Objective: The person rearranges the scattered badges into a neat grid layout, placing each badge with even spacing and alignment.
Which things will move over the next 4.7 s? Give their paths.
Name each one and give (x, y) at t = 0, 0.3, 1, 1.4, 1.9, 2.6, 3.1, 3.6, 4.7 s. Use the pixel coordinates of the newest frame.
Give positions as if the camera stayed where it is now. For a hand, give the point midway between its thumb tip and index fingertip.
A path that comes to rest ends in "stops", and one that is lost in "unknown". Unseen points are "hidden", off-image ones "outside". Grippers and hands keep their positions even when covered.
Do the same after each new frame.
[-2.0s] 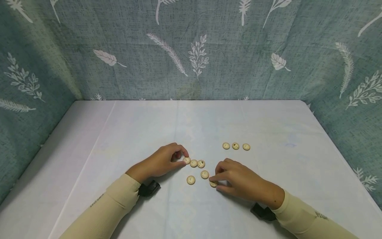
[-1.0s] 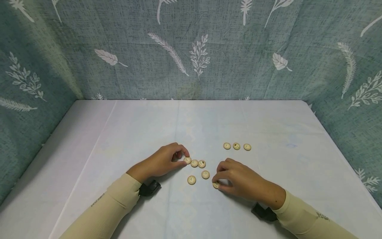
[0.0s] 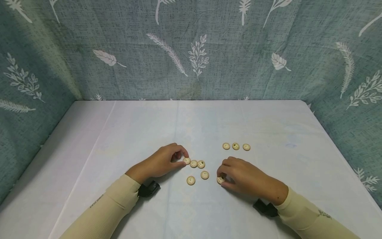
round cream badge: (220, 180) (222, 177) (228, 170) (231, 164) (236, 160) (242, 157) (245, 156) (247, 156) (248, 155)
right hand: (215, 180) (218, 178) (223, 171) (226, 165) (230, 161) (236, 157) (239, 156) (241, 156) (243, 156)

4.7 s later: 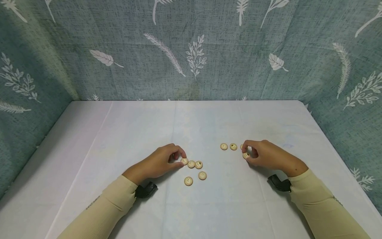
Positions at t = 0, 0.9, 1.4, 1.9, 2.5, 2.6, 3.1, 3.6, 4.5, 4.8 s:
right hand: (240, 156) (240, 156) (237, 155) (231, 156) (216, 165) (212, 166) (201, 172) (196, 176) stops

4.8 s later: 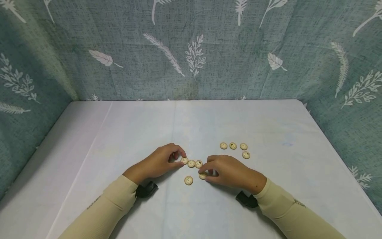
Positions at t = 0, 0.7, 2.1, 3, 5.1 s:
round cream badge: (202, 176) (205, 175) (211, 170) (223, 158) (235, 156)
right hand: (197, 177) (200, 175) (206, 170) (218, 159) (228, 156)

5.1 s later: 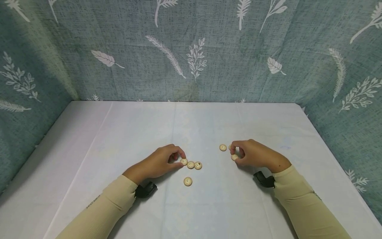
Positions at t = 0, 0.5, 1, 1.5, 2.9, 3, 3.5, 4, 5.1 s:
right hand: (228, 157) (228, 157) (227, 157) (222, 156) (201, 171) (200, 172) (193, 180) (186, 182) (183, 184)

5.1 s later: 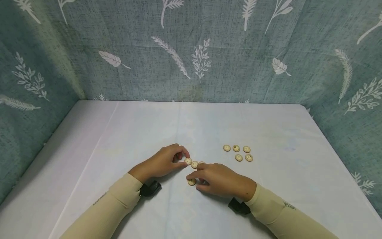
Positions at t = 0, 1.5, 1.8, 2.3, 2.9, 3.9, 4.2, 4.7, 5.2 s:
round cream badge: (192, 181) (196, 184) (197, 184) (199, 183) (202, 178) (211, 164) (214, 161) (220, 158) (223, 157)
right hand: (187, 183) (192, 184) (194, 184) (196, 183) (197, 178) (206, 165) (209, 162) (215, 159) (218, 158)

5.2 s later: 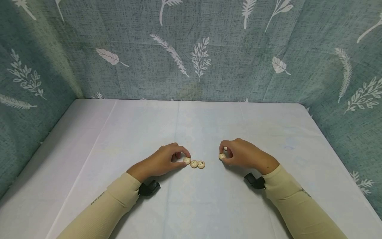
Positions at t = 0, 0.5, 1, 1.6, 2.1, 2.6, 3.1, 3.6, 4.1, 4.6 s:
right hand: (217, 157) (220, 158) (222, 157) (221, 157) (216, 159) (208, 161) (201, 165) (197, 166) stops

